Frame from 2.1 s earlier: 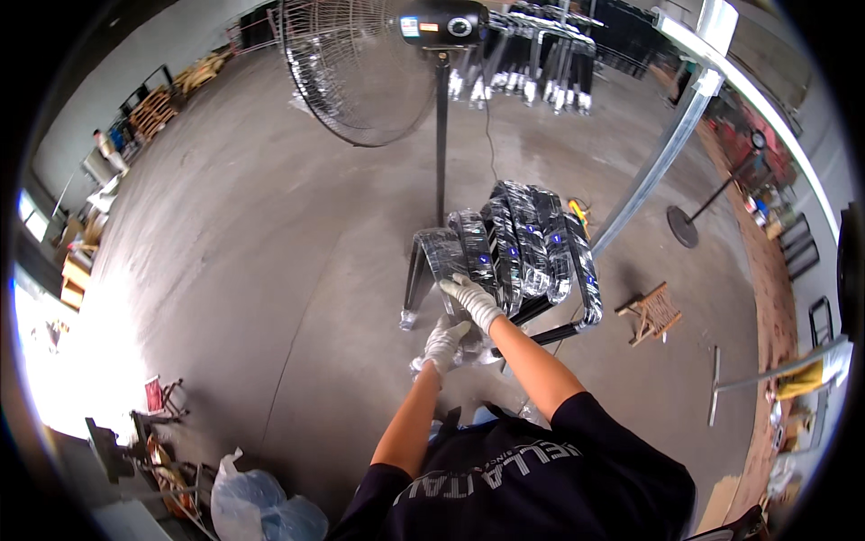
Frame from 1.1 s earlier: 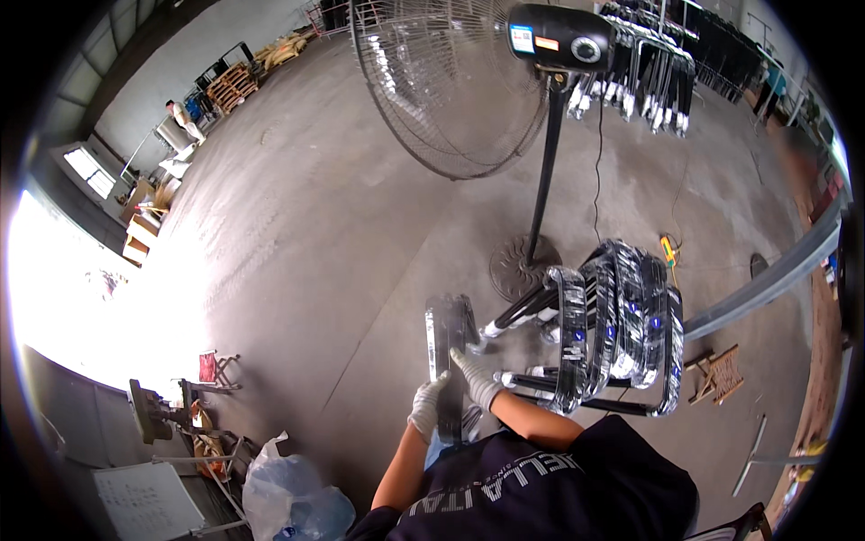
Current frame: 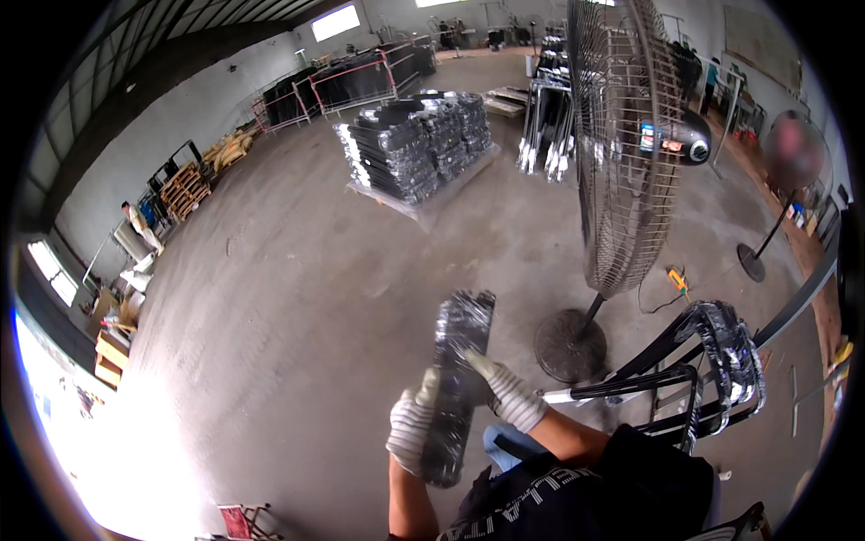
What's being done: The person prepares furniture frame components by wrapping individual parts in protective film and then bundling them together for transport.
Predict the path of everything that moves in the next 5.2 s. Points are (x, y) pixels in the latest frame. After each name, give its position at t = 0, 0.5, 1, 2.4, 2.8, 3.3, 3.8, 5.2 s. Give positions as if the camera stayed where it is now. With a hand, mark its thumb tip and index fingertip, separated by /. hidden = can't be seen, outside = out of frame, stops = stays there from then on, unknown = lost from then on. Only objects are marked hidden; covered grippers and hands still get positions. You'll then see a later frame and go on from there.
film-wrapped bundle of black U-shaped frames: (457, 379) (404, 249) (387, 219) (370, 152) (380, 113) (385, 97) (400, 104) (381, 104)
left hand: (434, 370)/(441, 387) (394, 245)/(404, 256) (373, 237)/(387, 250) (369, 194)/(376, 206) (376, 150)/(381, 163) (396, 133)/(395, 147) (404, 134)/(401, 145) (387, 137)/(387, 131)
right hand: (472, 352)/(454, 359) (381, 262)/(380, 277) (376, 241)/(381, 251) (381, 198)/(379, 214) (386, 154)/(383, 161) (401, 132)/(401, 139) (408, 139)/(408, 144) (393, 132)/(392, 137)

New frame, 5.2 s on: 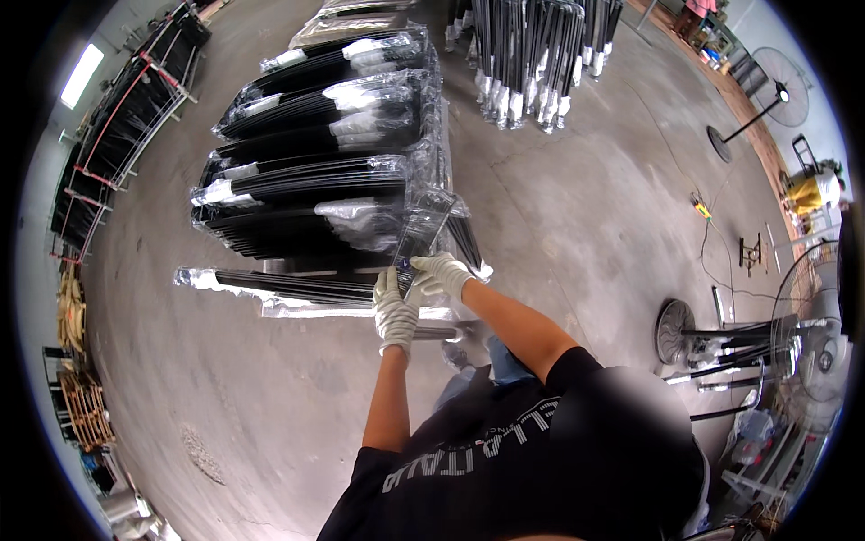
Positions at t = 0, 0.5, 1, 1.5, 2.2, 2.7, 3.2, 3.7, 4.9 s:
film-wrapped bundle of black U-shaped frames: (412, 257) (393, 248) stops
left hand: (418, 291)/(390, 267) (418, 289)/(389, 270) (672, 367)/(672, 360) (691, 477)/(690, 474) (730, 479)/(729, 480) (743, 464)/(744, 461) (769, 414)/(765, 400) (760, 399)/(751, 398) (747, 404)/(737, 407)
right hand: (411, 258)/(413, 271) (478, 299)/(468, 306) (699, 384)/(685, 378) (698, 499)/(697, 490) (728, 509)/(727, 503) (743, 492)/(743, 486) (772, 447)/(766, 443) (759, 396)/(755, 391) (756, 409)/(746, 408)

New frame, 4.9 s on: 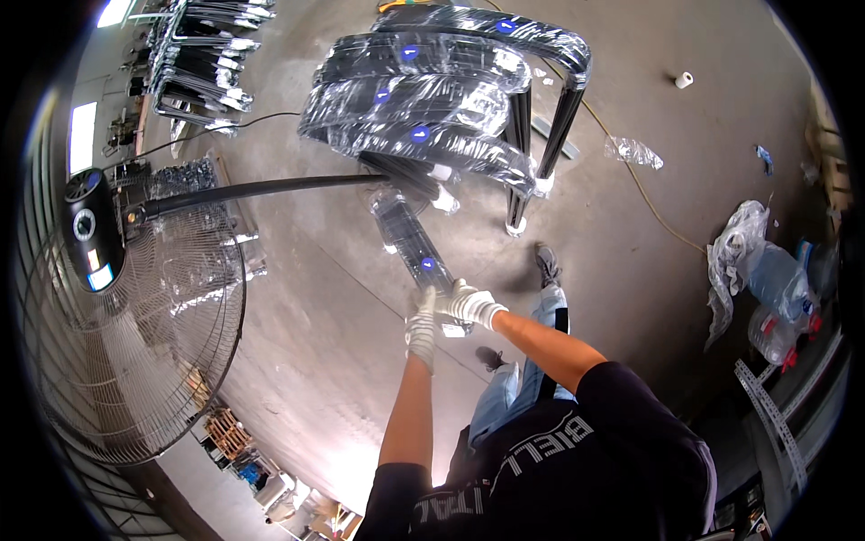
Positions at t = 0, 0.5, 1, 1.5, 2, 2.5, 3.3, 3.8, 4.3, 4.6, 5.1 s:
film-wrapped bundle of black U-shaped frames: (419, 257) (360, 301) (352, 383) (343, 412) (282, 410) (235, 409) (196, 369) (190, 355) (189, 337) (190, 326) (186, 313)
left hand: (431, 286)/(421, 287) (384, 326)/(365, 322) (373, 423)/(360, 410) (344, 435)/(348, 428) (275, 424)/(293, 430) (227, 421)/(241, 425) (193, 377)/(203, 383) (181, 359)/(189, 364) (182, 337)/(186, 340) (180, 324)/(185, 326) (177, 311)/(182, 311)
right hand: (429, 303)/(458, 290) (378, 365)/(387, 337) (324, 335)/(341, 335) (314, 369)/(317, 374) (261, 369)/(267, 373) (219, 376)/(219, 379) (189, 347)/(192, 351) (187, 335)/(186, 337) (189, 321)/(190, 324) (193, 311)/(193, 313) (188, 301)/(189, 304)

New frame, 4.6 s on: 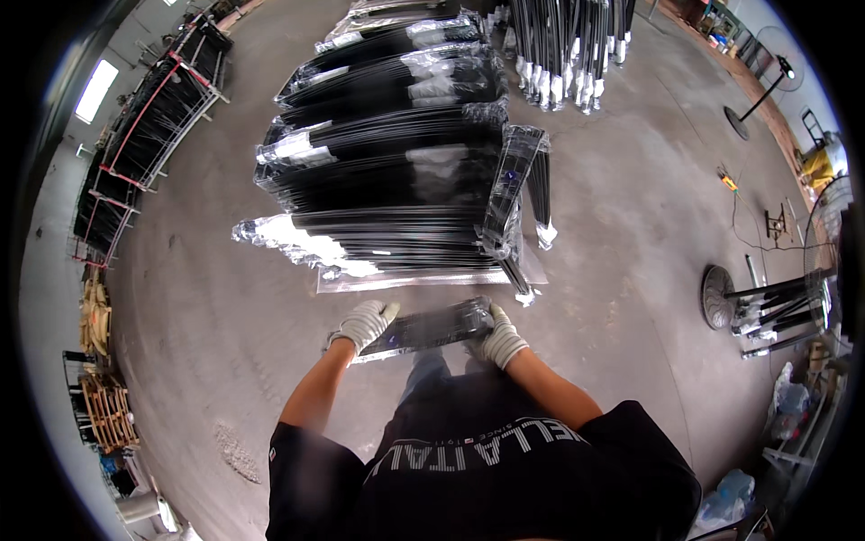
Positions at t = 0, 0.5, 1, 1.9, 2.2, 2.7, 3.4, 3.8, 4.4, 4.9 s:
film-wrapped bundle of black U-shaped frames: (422, 329) (415, 283) (417, 247) (416, 232) (416, 232) hidden hidden hidden hidden hidden
left hand: (398, 304)/(384, 316) (402, 258)/(393, 266) (407, 254)/(400, 225) (443, 293)/(447, 287) (499, 338)/(503, 328) (661, 389)/(658, 378) (743, 453)/(742, 449) (769, 448)/(768, 442) (804, 394)/(809, 377) (815, 365)/(820, 347)
right hand: (487, 298)/(476, 304) (492, 267)/(481, 274) (501, 243)/(482, 250) (453, 300)/(468, 286) (544, 364)/(551, 354) (666, 480)/(664, 469) (728, 510)/(729, 507) (748, 503)/(748, 501) (798, 452)/(800, 450) (806, 428)/(808, 426)

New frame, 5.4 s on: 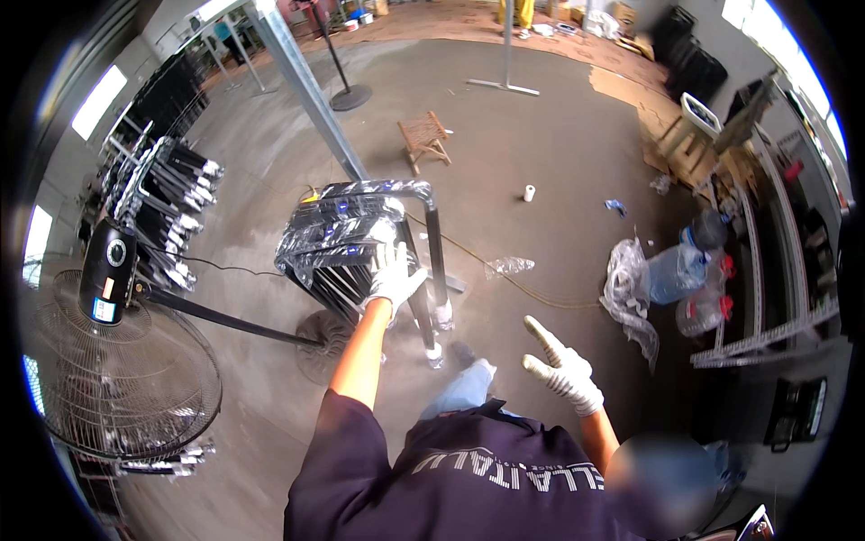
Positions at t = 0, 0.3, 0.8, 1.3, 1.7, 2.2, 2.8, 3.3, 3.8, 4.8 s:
film-wrapped bundle of black U-shaped frames: (338, 253) (338, 253) (339, 301) (334, 311) (331, 325) (328, 364) (333, 481) outside outside outside
film-wrapped bundle of black U-shaped frames: (338, 231) (338, 231) (338, 231) (338, 231) (321, 236) (312, 293) (315, 338) (281, 422) (263, 507) (181, 537)
left hand: (423, 274)/(399, 243) (415, 268)/(400, 249) (349, 335)/(345, 333) (343, 319)/(347, 310) (339, 333)/(346, 328) (336, 365)/(342, 357) (344, 473)/(355, 461) outside outside outside
right hand: (525, 363)/(533, 321) (467, 305)/(464, 274) (356, 307)/(361, 294) (355, 305)/(361, 292) (349, 266)/(324, 240) (324, 292)/(332, 299) (324, 324)/(333, 324) (288, 393)/(298, 394) (261, 478)/(269, 470) (182, 523)/(190, 517)

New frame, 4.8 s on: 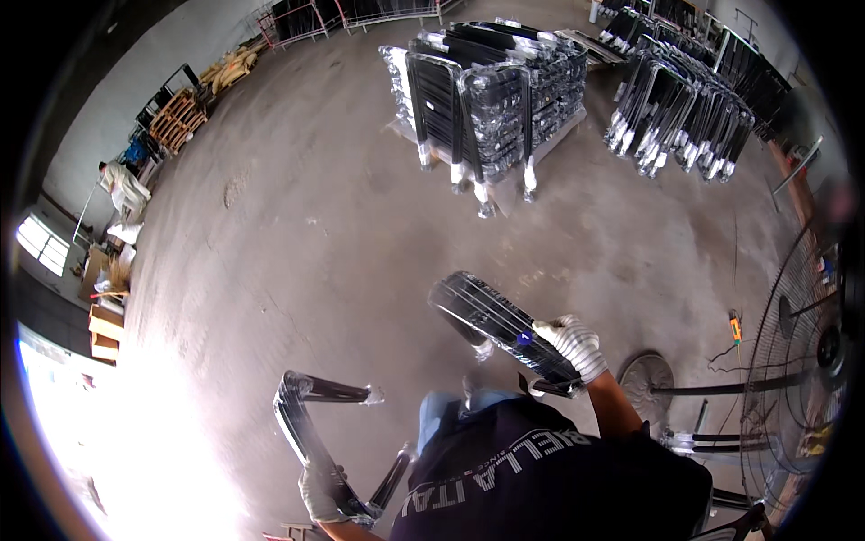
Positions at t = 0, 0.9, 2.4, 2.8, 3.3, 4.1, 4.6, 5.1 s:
film-wrapped bundle of black U-shaped frames: (308, 446) (284, 174) (359, 83) (389, 85) (390, 80) (400, 85) (406, 84) (406, 80)
film-wrapped bundle of black U-shaped frames: (511, 329) (418, 119) (437, 89) (444, 81) stops
left hand: (308, 458)/(325, 462) (284, 168)/(288, 185) (359, 79)/(362, 86) (390, 80)/(392, 85) (389, 76)/(392, 81) (400, 84)/(402, 88) (407, 83)/(410, 86) (402, 85)/(405, 92)
right hand: (537, 324)/(544, 334) (441, 124)/(450, 140) (463, 90)/(468, 90) (463, 89)/(469, 83) (463, 91)/(470, 83) (464, 91)/(469, 83) stops

